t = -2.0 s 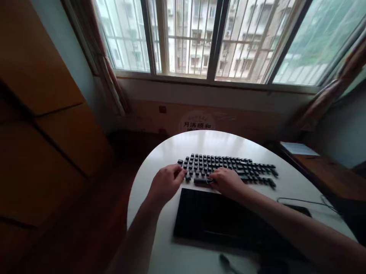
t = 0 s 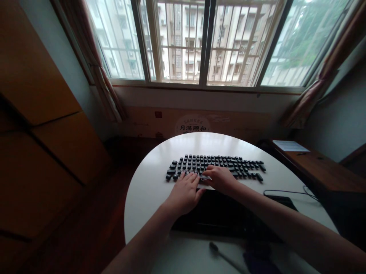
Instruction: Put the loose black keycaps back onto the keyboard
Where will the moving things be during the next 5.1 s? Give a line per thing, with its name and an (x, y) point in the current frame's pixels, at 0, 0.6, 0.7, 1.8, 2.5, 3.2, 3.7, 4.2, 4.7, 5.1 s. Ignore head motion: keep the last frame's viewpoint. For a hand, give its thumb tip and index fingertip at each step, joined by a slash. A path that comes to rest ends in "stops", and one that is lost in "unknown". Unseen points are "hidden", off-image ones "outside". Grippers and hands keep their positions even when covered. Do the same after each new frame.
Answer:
wire keycap puller: (207, 179) (208, 178) (217, 173) (251, 210) (254, 211) (259, 217) (268, 220) (270, 212) (265, 213) (266, 205)
small black keycap: hidden hidden hidden hidden hidden (237, 224) (242, 211) (230, 193) (233, 200) (233, 200)
left hand: (204, 189)/(201, 177) (208, 191)/(202, 179) (208, 191)/(202, 178) (234, 208)/(236, 193) (230, 234)/(236, 199) (226, 221)/(235, 201) (239, 218)/(243, 213) (230, 201)/(230, 197) (231, 206)/(236, 204) (234, 209)/(232, 199)
right hand: (204, 180)/(203, 178) (207, 179)/(206, 178) (211, 172)/(210, 173) (245, 210)/(246, 216) (248, 215)/(249, 220) (250, 217)/(251, 222) (255, 220)/(253, 221) (262, 214)/(261, 219) (256, 216)/(256, 221) (259, 201)/(248, 200)

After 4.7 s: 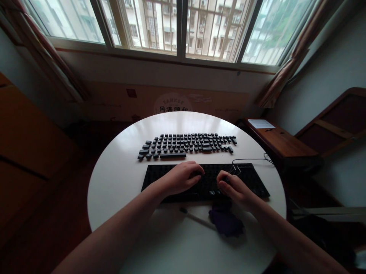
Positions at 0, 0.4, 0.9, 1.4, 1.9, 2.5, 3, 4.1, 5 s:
wire keycap puller: (227, 180) (227, 172) (210, 163) (200, 155) (232, 181) (228, 183) (227, 182) (238, 191) (220, 184)
small black keycap: (202, 174) (201, 173) (196, 165) (188, 156) stops
small black keycap: hidden hidden hidden hidden hidden (211, 193) (211, 193) (212, 183) (202, 171)
left hand: (199, 178)/(204, 176) (202, 180)/(200, 172) (193, 171)/(188, 167) (188, 175)/(181, 176) (203, 181)/(206, 169) (205, 185)/(209, 173) unknown
right hand: (219, 183)/(220, 188) (222, 170)/(214, 171) (200, 165)/(197, 163) (191, 157)/(191, 156) (232, 164)/(220, 179) (217, 175)/(220, 187) (216, 174)/(220, 186) (231, 181)/(228, 193) (207, 177)/(201, 173)

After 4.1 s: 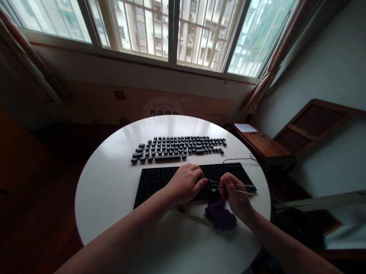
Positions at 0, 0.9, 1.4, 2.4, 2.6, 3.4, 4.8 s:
wire keycap puller: (232, 186) (216, 181) (222, 180) (234, 180) (228, 180) (229, 182) hidden
small black keycap: (208, 181) (199, 170) (190, 153) (189, 156) stops
small black keycap: hidden hidden hidden hidden (214, 189) (214, 189) (196, 153)
left hand: (207, 180)/(204, 180) (200, 174)/(203, 178) (196, 180)/(188, 186) (203, 188)/(205, 172) (204, 191)/(206, 174) (204, 191)/(206, 174) (196, 179)/(189, 185)
right hand: (225, 178)/(223, 189) (204, 175)/(197, 172) (192, 155)/(190, 153) (223, 176)/(225, 185) (218, 171)/(222, 183) (220, 174)/(223, 186) (199, 155)/(196, 154)

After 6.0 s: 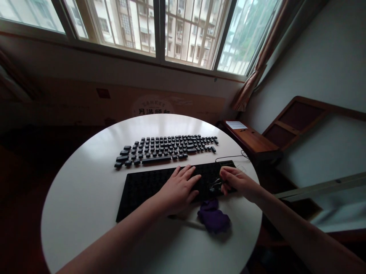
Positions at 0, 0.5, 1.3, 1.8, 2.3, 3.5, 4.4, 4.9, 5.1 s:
wire keycap puller: (224, 180) (223, 179) (231, 194) (216, 186) hidden (232, 178) (236, 180) (232, 180) (230, 197)
small black keycap: (212, 190) (212, 190) (204, 182) (197, 176) (193, 153) stops
small black keycap: hidden hidden hidden hidden hidden (221, 188) (221, 188) (212, 179) (200, 182)
left hand: (198, 192)/(201, 177) (198, 192)/(202, 178) (206, 189)/(203, 188) (198, 181)/(200, 184) (189, 172)/(184, 184) (196, 190)/(200, 177) (195, 191)/(200, 177) (204, 189)/(203, 181) (205, 187)/(201, 192)
right hand: (220, 171)/(225, 181) (216, 173)/(222, 186) (228, 190)/(226, 201) (206, 182)/(197, 178) (196, 155)/(194, 154) (226, 165)/(228, 180) (227, 173)/(228, 188) (234, 172)/(227, 184) (227, 198)/(215, 202)

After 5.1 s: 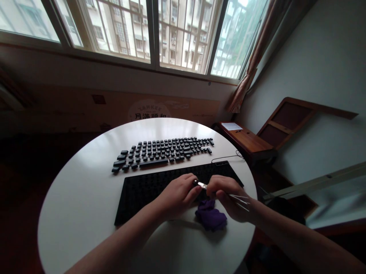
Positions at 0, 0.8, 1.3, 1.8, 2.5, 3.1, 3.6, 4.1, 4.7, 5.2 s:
wire keycap puller: (224, 194) (204, 190) hidden hidden (213, 155) (232, 176) (231, 181) (234, 179) (230, 198) (214, 177)
small black keycap: (196, 182) (190, 178) (193, 157) stops
small black keycap: hidden hidden hidden hidden hidden (221, 186) (221, 186) (216, 181) (193, 176) (194, 172)
left hand: (201, 187)/(198, 193) (195, 181)/(197, 186) (190, 175)/(178, 191) (189, 176)/(178, 193) (192, 181)/(182, 194) (188, 188)/(192, 178) (189, 188)/(192, 178) (194, 186)/(194, 180) (196, 178)/(193, 188) (196, 178)/(192, 185)
right hand: (220, 195)/(211, 201) (196, 183)/(186, 179) (195, 159)/(193, 157) (194, 158)/(193, 156) (203, 146)/(200, 150) (225, 172)/(228, 179) (221, 180)/(223, 186) (229, 174)/(230, 182) (220, 189)/(207, 184) (199, 171)/(194, 169)

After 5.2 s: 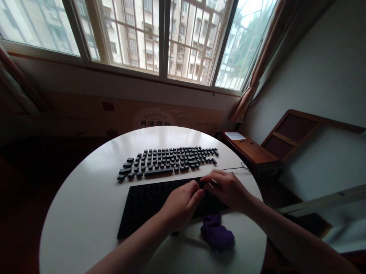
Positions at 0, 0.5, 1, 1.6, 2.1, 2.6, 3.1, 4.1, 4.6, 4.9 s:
wire keycap puller: (222, 190) (225, 174) (227, 162) (243, 187) (243, 191) (249, 190) (236, 209) (225, 170) (218, 170) (219, 169)
small black keycap: (201, 183) (201, 165) stops
small black keycap: hidden hidden hidden (234, 198) (234, 198) (233, 195) (208, 197) (209, 165) (206, 163) (206, 163)
left hand: (203, 190)/(199, 197) (196, 184)/(187, 199) (195, 184)/(188, 197) (195, 198)/(196, 187) (196, 197)/(196, 187) (196, 197)/(196, 186) (212, 199)/(209, 202) (197, 184)/(197, 190) (199, 191)/(190, 205) (199, 191)/(191, 204)
right hand: (206, 183)/(201, 180) (204, 167)/(202, 165) (221, 148)/(214, 155) (236, 172)/(240, 187) (236, 185)/(239, 199) (249, 175)/(247, 190) (231, 210)/(225, 218) (211, 169)/(208, 166) (206, 165)/(205, 164) (207, 165)/(205, 162)

